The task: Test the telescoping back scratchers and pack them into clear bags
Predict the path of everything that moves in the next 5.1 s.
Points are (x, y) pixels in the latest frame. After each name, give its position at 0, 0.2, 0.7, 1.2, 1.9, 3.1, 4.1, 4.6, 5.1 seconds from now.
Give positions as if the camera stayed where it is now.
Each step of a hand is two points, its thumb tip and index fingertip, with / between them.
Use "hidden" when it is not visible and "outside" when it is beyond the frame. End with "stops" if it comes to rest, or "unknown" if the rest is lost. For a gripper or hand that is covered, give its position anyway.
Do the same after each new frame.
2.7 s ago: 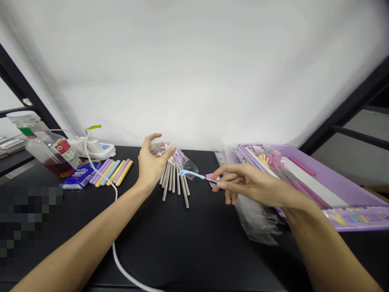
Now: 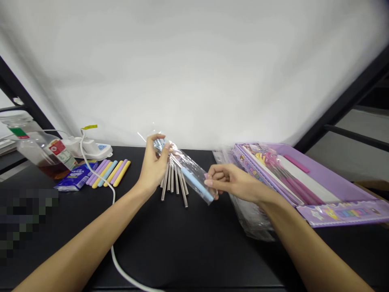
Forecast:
blue back scratcher: (182, 169) (186, 191) (195, 215) (198, 232) (198, 232) (199, 239) (200, 235) (200, 233) (201, 232)
clear plastic bag: (182, 169) (189, 190) (201, 220) (202, 230) (202, 231) (203, 232) (203, 229) stops
small pink label card: (212, 179) (212, 179) (212, 179) (213, 179) (218, 166) (212, 168) (207, 168) stops
right hand: (203, 186)/(210, 187) (205, 215)/(213, 215) (214, 195)/(209, 180) (216, 186)/(208, 169) (217, 172)/(214, 158) (214, 164)/(208, 162) (208, 169)/(206, 160) (208, 167)/(209, 163) (209, 165)/(211, 156)

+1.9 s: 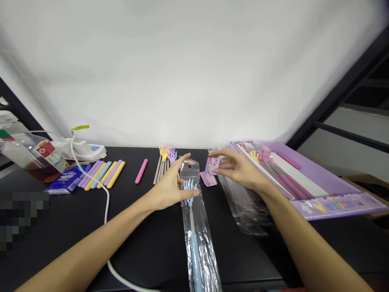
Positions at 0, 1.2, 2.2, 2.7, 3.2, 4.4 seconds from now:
blue back scratcher: (193, 231) (194, 238) (195, 234) (195, 231) (196, 230) (282, 171)
clear plastic bag: (198, 230) (198, 230) (198, 228) (199, 227) (200, 227) (282, 171)
small pink label card: (212, 165) (204, 166) (199, 167) (199, 167) (198, 167) hidden
left hand: (201, 192)/(191, 154) (207, 201)/(195, 150) (207, 194)/(187, 144) (205, 189)/(186, 146) (206, 190)/(196, 168) (281, 174)/(279, 171)
right hand: (212, 170)/(209, 156) (209, 162)/(203, 161) (203, 167)/(201, 159) (203, 166)/(204, 161) (204, 164)/(205, 155) (281, 168)/(280, 165)

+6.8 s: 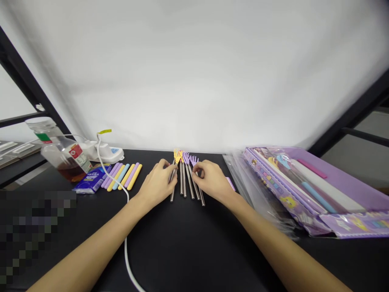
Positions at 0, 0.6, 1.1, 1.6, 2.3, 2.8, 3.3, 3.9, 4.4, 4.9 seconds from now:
pink telescoping back scratcher: hidden hidden (208, 168) (223, 164) (238, 169) (239, 169) (235, 171) (222, 173) (213, 178) (212, 172)
pink handle grip: hidden (164, 173) (166, 172) (169, 172) (190, 172) (194, 171) (194, 174) (189, 175) (184, 180) (191, 178)
left hand: (175, 174)/(178, 170) (172, 174)/(169, 177) (176, 172)/(170, 175) (169, 173)/(171, 169) (191, 176)/(199, 169) (190, 178)/(200, 170) (195, 177)/(198, 173) (189, 178)/(192, 174) (197, 182)/(183, 193) (200, 180)/(202, 174)
right hand: (195, 173)/(193, 175) (175, 174)/(179, 168) (207, 171)/(208, 162) (219, 166)/(219, 164) (253, 144)/(235, 168) (246, 146)/(241, 168) (232, 154)/(227, 163) (234, 174)/(240, 186) (221, 180)/(224, 190) (213, 174)/(214, 168)

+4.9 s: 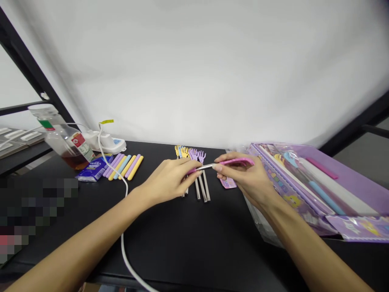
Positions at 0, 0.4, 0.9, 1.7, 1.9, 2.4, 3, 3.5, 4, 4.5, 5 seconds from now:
pink telescoping back scratcher: (213, 165) (214, 154) (215, 148) (219, 151) (237, 150) (259, 149) (258, 156) (244, 159) (245, 154) (249, 155) (251, 155)
pink handle grip: (191, 171) (161, 163) (125, 153) (128, 155) (127, 150) (159, 146) (227, 155) (189, 150) (152, 145) (157, 149) hidden
left hand: (200, 173)/(203, 167) (188, 164)/(189, 162) (178, 155)/(179, 152) (200, 151)/(203, 149) (190, 148)/(194, 146) (208, 150)/(207, 147) (225, 158)/(214, 157) (220, 161)/(213, 158) (209, 155)/(202, 152) (212, 156)/(206, 153) (225, 156)/(214, 154)
right hand: (214, 167)/(216, 162) (225, 152)/(227, 153) (253, 140)/(254, 146) (326, 123)/(301, 145) outside/(358, 149) (367, 131)/(343, 150) (278, 149)/(273, 154) (279, 146)/(270, 155) (358, 147)/(330, 158) outside/(347, 158) (315, 143)/(311, 157)

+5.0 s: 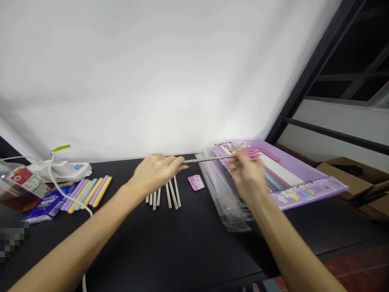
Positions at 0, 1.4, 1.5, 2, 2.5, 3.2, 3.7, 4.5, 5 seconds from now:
pink telescoping back scratcher: (204, 160) (209, 154) (188, 157) (187, 153) (194, 156) (196, 165) (200, 166) (193, 162) (185, 165)
pink handle grip: hidden (113, 156) (98, 162) (104, 155) (117, 161) (134, 178) (186, 168) (113, 175) (101, 180)
left hand: (183, 165)/(176, 164) (160, 157)/(158, 155) (167, 161)/(167, 157) (165, 154)/(164, 155) (175, 163)/(173, 159) (181, 170)/(172, 169) (186, 172)/(174, 173) (170, 166)/(166, 167) (184, 167)/(181, 167)
right hand: (242, 143)/(245, 153) (264, 136)/(248, 152) (250, 138)/(237, 152) (267, 134)/(252, 152) (244, 142)/(238, 154) (231, 146)/(222, 158) (220, 152)/(214, 161) (252, 140)/(245, 152) (253, 141)/(244, 153)

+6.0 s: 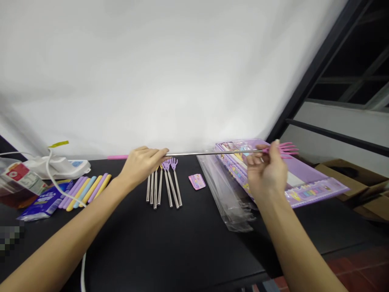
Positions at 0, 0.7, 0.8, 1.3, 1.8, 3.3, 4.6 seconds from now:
pink telescoping back scratcher: (204, 153) (196, 156) (195, 156) (193, 164) (184, 163) (182, 171) (200, 162)
pink handle grip: (117, 157) hidden hidden hidden hidden hidden (218, 183)
clear plastic bag: hidden hidden hidden hidden hidden (225, 193) (157, 173)
left hand: (171, 159)/(169, 154) (171, 159)/(162, 159) (176, 162)/(166, 161) (179, 169)/(170, 168) (180, 167)/(171, 171) (180, 173)/(170, 178) (165, 163)/(155, 150)
right hand: (270, 138)/(260, 151) (242, 142)/(234, 152) (227, 147)/(224, 154) (215, 156)/(216, 164) (219, 169)/(221, 163) (225, 178)/(220, 171) (197, 156)/(192, 162)

